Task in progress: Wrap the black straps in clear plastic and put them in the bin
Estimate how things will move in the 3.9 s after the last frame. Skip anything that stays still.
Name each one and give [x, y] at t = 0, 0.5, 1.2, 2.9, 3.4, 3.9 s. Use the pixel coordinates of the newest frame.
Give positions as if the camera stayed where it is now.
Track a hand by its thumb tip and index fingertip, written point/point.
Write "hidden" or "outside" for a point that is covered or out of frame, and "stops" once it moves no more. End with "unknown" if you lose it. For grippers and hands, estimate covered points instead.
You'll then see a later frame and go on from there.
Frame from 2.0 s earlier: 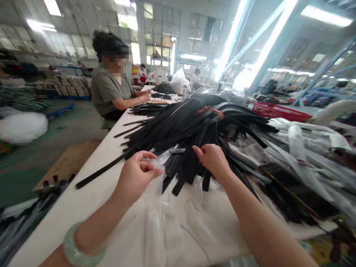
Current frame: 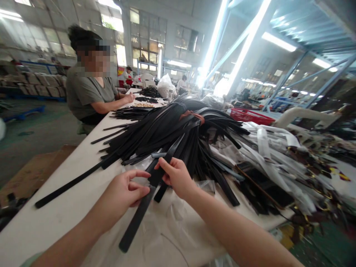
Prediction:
black strap: [157, 177] [152, 191] [143, 204] outside hidden outside
clear plastic sleeve: [133, 228] [128, 239] [117, 256] outside hidden outside
left hand: [154, 188]/[149, 177] [154, 186]/[147, 171] [152, 188]/[147, 169] [134, 243]/[133, 193] unknown

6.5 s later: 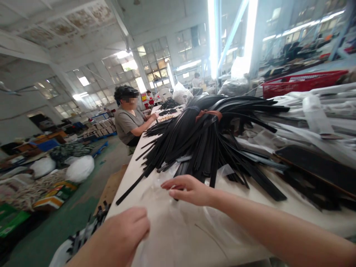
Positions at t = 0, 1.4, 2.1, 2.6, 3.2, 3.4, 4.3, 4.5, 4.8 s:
clear plastic sleeve: [156, 208] [171, 167] [171, 168] [168, 175] [152, 202] [151, 209] [153, 209] [151, 207] [146, 205]
black strap: hidden hidden hidden hidden hidden hidden [197, 140] [186, 173] [194, 196]
left hand: [144, 232]/[147, 239] [165, 160]/[164, 167] [148, 156]/[152, 159] [157, 160]/[156, 166] [142, 157]/[142, 162] [158, 164]/[158, 167] [171, 168]/[167, 174] [170, 169]/[163, 173] [169, 170]/[166, 172]
right hand: [170, 194]/[162, 189] [176, 168]/[181, 170] [178, 168]/[184, 171] [171, 177]/[180, 181] [170, 191]/[172, 189] [182, 164]/[179, 155] [190, 150]/[186, 153] [186, 164]/[179, 168] [178, 173]/[178, 175]

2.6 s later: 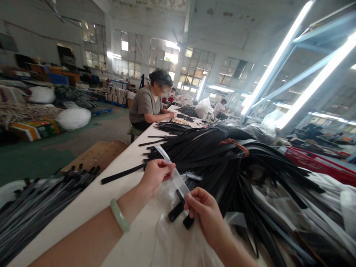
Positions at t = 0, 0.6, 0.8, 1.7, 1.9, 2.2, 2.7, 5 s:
clear plastic sleeve: [182, 187] [154, 210] [153, 220] [150, 218] [149, 214] [145, 208] [145, 211] hidden
black strap: hidden hidden hidden [233, 168] [216, 202] [210, 235] [223, 241] outside
left hand: [178, 164]/[171, 168] [167, 152]/[161, 155] [183, 170]/[177, 173] [186, 181]/[178, 184] [184, 180]/[174, 180] [183, 181]/[180, 181] [184, 188]/[181, 186] unknown
right hand: [187, 193]/[191, 201] [180, 209]/[178, 205] [196, 181]/[196, 169] [219, 175]/[212, 174] [218, 191]/[209, 192] [199, 194]/[194, 195] [199, 189]/[194, 187] [167, 259]/[172, 252]

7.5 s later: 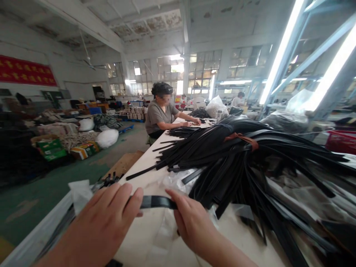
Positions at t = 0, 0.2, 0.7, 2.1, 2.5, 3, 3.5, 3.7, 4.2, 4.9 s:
clear plastic sleeve: hidden [147, 198] [96, 219] [115, 196] [109, 205] [143, 200] [108, 226] [106, 220] [100, 228] [91, 234]
black strap: [155, 202] [158, 194] [165, 212] [174, 195] [171, 197] [157, 196] [168, 201] [158, 197] [161, 206] [146, 205]
right hand: [177, 210]/[165, 192] [182, 204]/[168, 190] [180, 213]/[168, 213] [181, 196]/[181, 197] [176, 198]/[176, 202] [183, 197]/[176, 197] [179, 198]/[172, 195] [180, 201]/[170, 193] [177, 203]/[167, 199] [175, 205]/[169, 202]

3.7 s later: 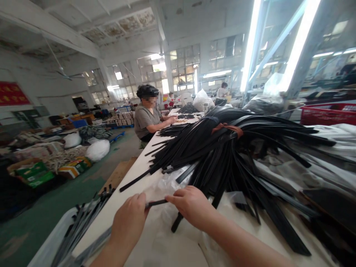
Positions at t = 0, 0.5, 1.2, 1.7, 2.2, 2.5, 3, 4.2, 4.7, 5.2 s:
clear plastic sleeve: [100, 242] [94, 251] [85, 260] [87, 247] outside [103, 250] [144, 235] [131, 261] outside outside
black strap: [155, 203] [159, 213] [143, 214] [152, 209] [159, 218] [120, 239] [150, 231] [155, 218] [147, 214] [147, 235]
left hand: [148, 202]/[146, 206] [158, 206]/[154, 216] [141, 217]/[139, 223] [158, 211]/[149, 210] [154, 217]/[154, 226] [157, 214]/[161, 224] [143, 233]/[143, 218] outside outside outside
right hand: [177, 202]/[165, 197] [173, 206]/[163, 204] [171, 208]/[165, 207] [175, 208]/[169, 200] [173, 209]/[173, 215] [173, 212]/[171, 217] [175, 217]/[157, 213] [188, 182]/[191, 182] [184, 184]/[188, 185] [185, 190]/[188, 190]

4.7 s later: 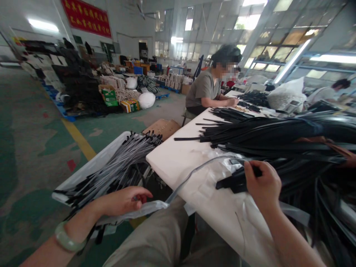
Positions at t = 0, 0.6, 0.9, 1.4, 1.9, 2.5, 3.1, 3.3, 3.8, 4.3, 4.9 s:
clear plastic sleeve: [178, 189] [173, 181] [160, 173] [152, 163] [236, 106] [205, 120] [211, 122] [194, 114] [203, 114] [199, 119] [197, 115]
black strap: [206, 163] [198, 175] [188, 175] [178, 166] [248, 105] [214, 133] [215, 135] [203, 125] [209, 117] [209, 122] [208, 117]
left hand: [146, 204]/[152, 199] [136, 188]/[136, 193] [96, 167]/[103, 159] unknown
right hand: [246, 163]/[248, 166] [241, 168]/[241, 169] [226, 177]/[228, 176] [226, 167]/[225, 171] [282, 128]/[275, 138] [226, 155]/[227, 152] [221, 155]/[221, 158] [226, 155]/[227, 159] [252, 152]/[249, 145] [240, 151]/[232, 152] [234, 154]/[234, 162]

